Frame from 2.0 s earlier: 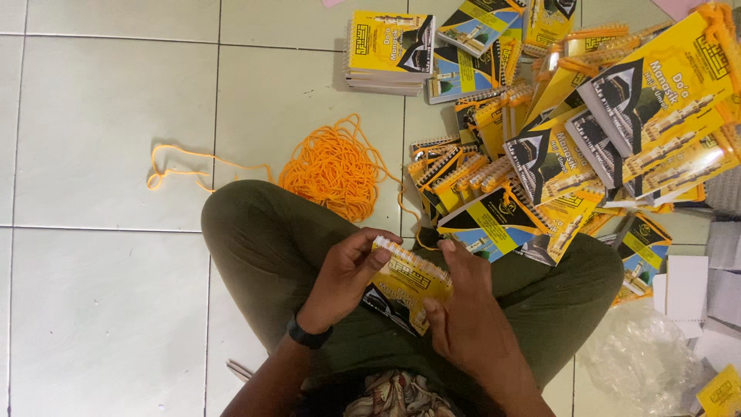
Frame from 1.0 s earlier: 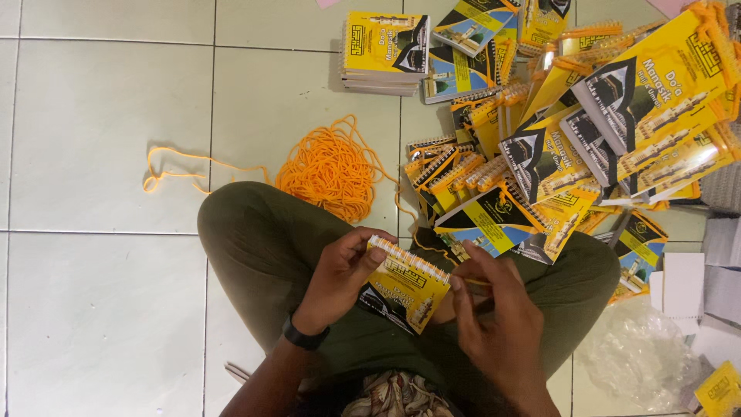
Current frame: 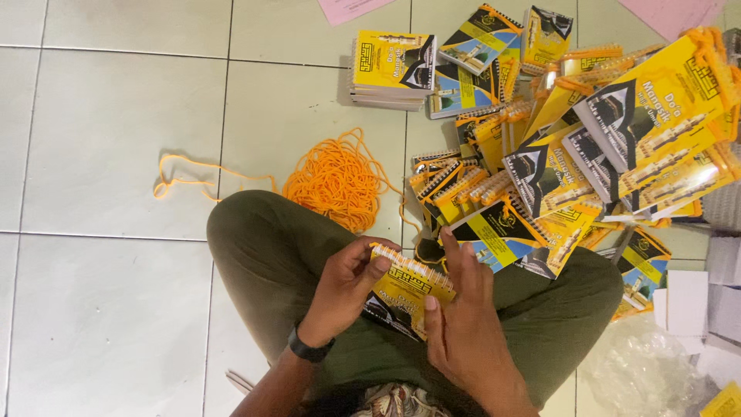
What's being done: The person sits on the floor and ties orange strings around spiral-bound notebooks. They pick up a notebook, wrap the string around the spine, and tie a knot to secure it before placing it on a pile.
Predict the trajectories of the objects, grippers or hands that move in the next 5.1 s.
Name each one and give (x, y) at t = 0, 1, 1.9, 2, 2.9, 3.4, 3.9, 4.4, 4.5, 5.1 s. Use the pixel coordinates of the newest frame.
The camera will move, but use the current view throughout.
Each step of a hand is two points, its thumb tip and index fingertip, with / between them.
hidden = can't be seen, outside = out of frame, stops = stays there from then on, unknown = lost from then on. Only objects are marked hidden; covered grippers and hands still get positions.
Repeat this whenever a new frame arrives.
yellow spiral-bound notebook: (403, 294) (391, 300) (405, 240) stops
orange string: (434, 269) (290, 229) (442, 244) (438, 259) (420, 275) (426, 270) (426, 271) (439, 276) (441, 280) (436, 271)
left hand: (386, 258)/(398, 254) (45, 207)/(73, 200) (425, 260)/(431, 262) (426, 264)/(436, 267) (401, 232)/(399, 219) (393, 211)/(393, 202) (397, 216)/(397, 204) (431, 255)/(439, 235) (437, 268)/(443, 236) (427, 260)/(427, 248)
right hand: (432, 299)/(450, 262) (476, 321)/(448, 270) (458, 252)/(466, 252) (450, 257)/(458, 256) (435, 306)/(434, 308) (442, 322)/(445, 310) (441, 331)/(441, 313) (466, 290)/(463, 267) (455, 278)/(452, 250) (443, 253)/(443, 252)

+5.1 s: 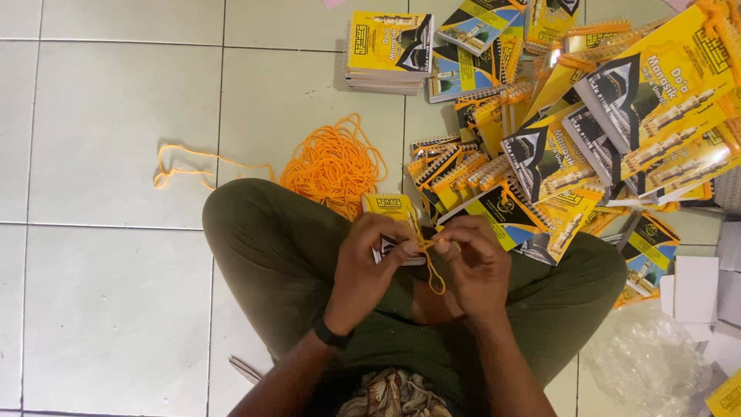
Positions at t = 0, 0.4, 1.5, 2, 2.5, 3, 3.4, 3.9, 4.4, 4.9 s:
yellow spiral-bound notebook: (393, 226) (393, 226) (393, 226) (393, 226) (393, 226) (393, 226) (393, 226) (393, 226) (394, 212) (327, 227)
orange string: (428, 257) (413, 260) (411, 248) (412, 241) (408, 246) (403, 251) (422, 251) (415, 260) (567, 265) (530, 230)
left hand: (419, 246)/(420, 234) (409, 245)/(422, 247) (408, 249)/(410, 230) (400, 248)/(413, 240) (409, 247)/(406, 237) (397, 235)/(385, 240) (407, 251)/(409, 239) (396, 249)/(390, 252) (383, 192)/(384, 184) (303, 196)/(311, 180)
right hand: (436, 240)/(436, 238) (426, 266)/(422, 267) (415, 240)/(410, 238) (409, 241)/(401, 241) (407, 254)/(406, 245) (400, 254)/(398, 250) (410, 250)/(408, 251) (433, 257)/(423, 259) (650, 284)/(663, 270) (702, 268)/(696, 274)

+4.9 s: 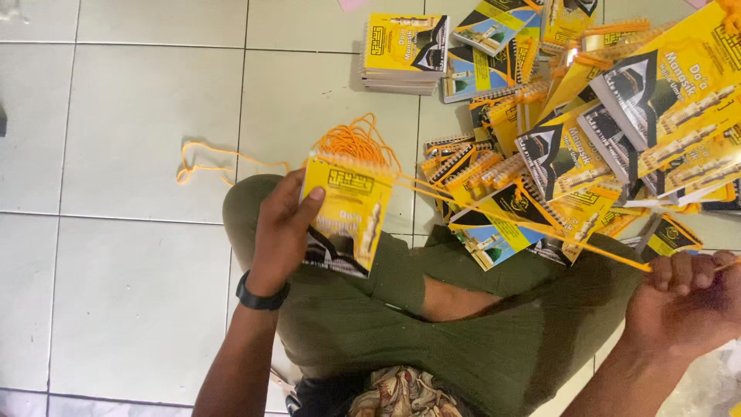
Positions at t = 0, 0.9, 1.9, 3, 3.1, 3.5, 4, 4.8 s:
yellow spiral-bound notebook: (344, 217) (406, 373) (406, 325) (397, 271) (397, 271) (393, 270) (388, 277) (389, 282)
orange string: (544, 229) (445, 271) (409, 242) (390, 247) (391, 247) (386, 246) (374, 241) (379, 249)
left hand: (320, 189)/(328, 174) (426, 341)/(436, 346) (418, 279)/(422, 287) (384, 254)/(391, 245) (383, 255)/(391, 246) (379, 254)/(386, 247) (373, 242)/(375, 241) (381, 251)/(380, 241)
right hand: (723, 268)/(717, 275) (450, 221)/(452, 225) (412, 251)/(402, 244) (405, 241)/(407, 238) (405, 241)/(406, 236) (405, 246)/(398, 238) (395, 253)/(381, 243) (391, 260)/(390, 256)

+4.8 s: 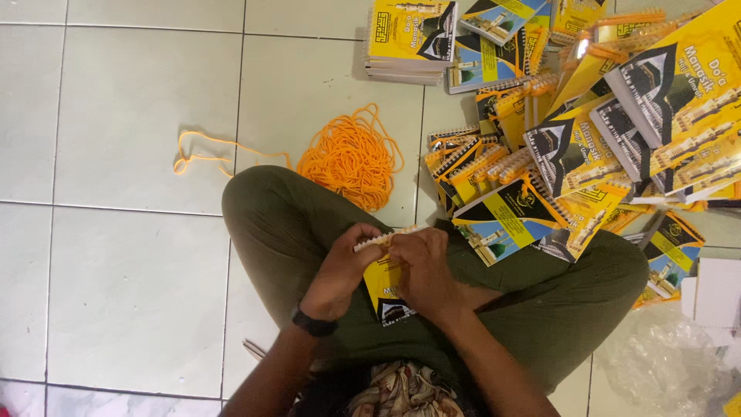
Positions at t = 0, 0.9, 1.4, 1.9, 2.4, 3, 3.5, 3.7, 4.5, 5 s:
yellow spiral-bound notebook: (391, 278) (398, 256) (401, 253) (403, 255) (413, 234) (464, 238) (735, 21) (671, 112) stops
orange string: (382, 244) (376, 247) (377, 248) (380, 247) (374, 235) (425, 210) outside (737, 75) stops
orange string: hidden hidden hidden hidden hidden hidden hidden hidden (542, 210) (572, 260)
left hand: (383, 246)/(382, 236) (377, 248)/(384, 222) (375, 242)/(376, 222) (388, 244)/(390, 248) (376, 223)/(368, 238) (389, 197)/(386, 197) (369, 168)/(360, 168) (369, 153)/(369, 139) (335, 123)/(352, 135) (387, 52)/(366, 48)
right hand: (393, 255)/(393, 251) (373, 257)/(375, 255) (373, 260)/(379, 256) (386, 282)/(390, 280) (382, 283)/(387, 287) (496, 241)/(503, 227) (676, 101)/(711, 91) (507, 166)/(531, 144) (658, 312)/(672, 295) (621, 278)/(636, 272)

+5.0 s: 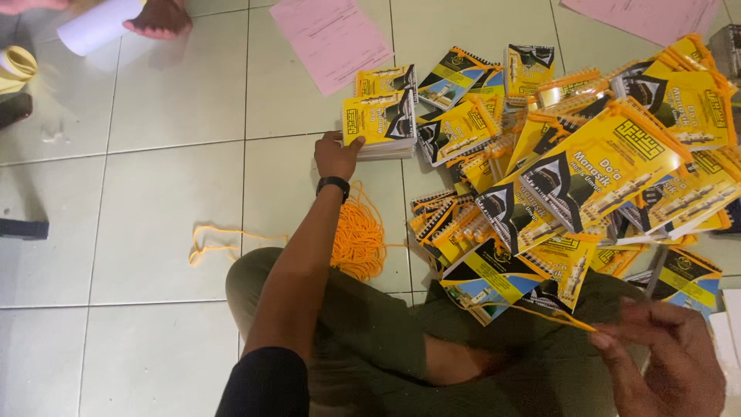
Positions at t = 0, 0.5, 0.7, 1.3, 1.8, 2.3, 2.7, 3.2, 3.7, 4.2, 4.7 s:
yellow spiral-bound notebook: (377, 118) (335, 190) (407, 308) (418, 368) (414, 363) (403, 359) (392, 358) (404, 354) (400, 317) stops
orange string: (544, 315) (531, 303) (497, 297) (475, 337) (454, 339) (418, 321) (412, 322) (281, 274) (503, 284) (400, 281) (420, 297)
left hand: (361, 138)/(344, 137) (300, 181)/(313, 174) (385, 282)/(390, 270) (404, 338)/(410, 325) (405, 339)/(409, 325) (413, 344)/(419, 318) (381, 315)/(410, 305) (108, 287)/(144, 273) (325, 264)/(320, 241) (406, 283)/(414, 277) (402, 292)/(387, 269)
right hand: (595, 330)/(606, 323) (534, 296)/(533, 292) (500, 296)/(497, 293) (473, 336)/(470, 329) (454, 360)/(456, 303) (407, 365)/(429, 298) (432, 347)/(428, 303) (450, 347)/(437, 302) (583, 283)/(575, 265) (425, 295)/(437, 243) (425, 331)/(432, 274)

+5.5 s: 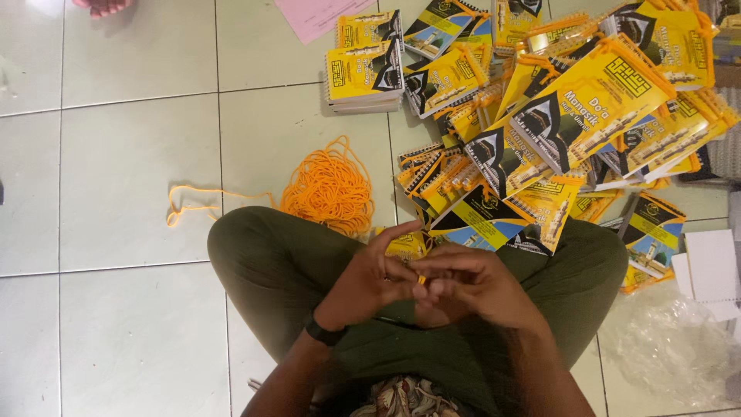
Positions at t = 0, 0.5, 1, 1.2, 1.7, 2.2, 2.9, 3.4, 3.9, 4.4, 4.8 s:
orange string: (421, 278) (431, 257) (417, 273) (406, 283) (415, 264) (407, 257) (408, 255) (405, 259) (409, 261) (415, 285) (420, 278)
left hand: (425, 290)/(422, 222) (417, 265)/(425, 262) (414, 282)/(410, 298) (398, 282)/(384, 287) (404, 266)/(408, 251) (404, 259)/(406, 245) (407, 260)/(401, 248) (400, 253)/(393, 247) (398, 256)/(396, 244) (400, 297)/(400, 288) (398, 258)/(378, 232)
right hand: (431, 284)/(416, 267) (439, 254)/(439, 253) (431, 276)/(423, 278) (415, 271)/(406, 273) (415, 251)/(415, 251) (410, 259)/(410, 256) (406, 263)/(408, 260) (407, 259)/(399, 251) (416, 258)/(408, 262) (421, 281)/(417, 287) (436, 284)/(433, 291)

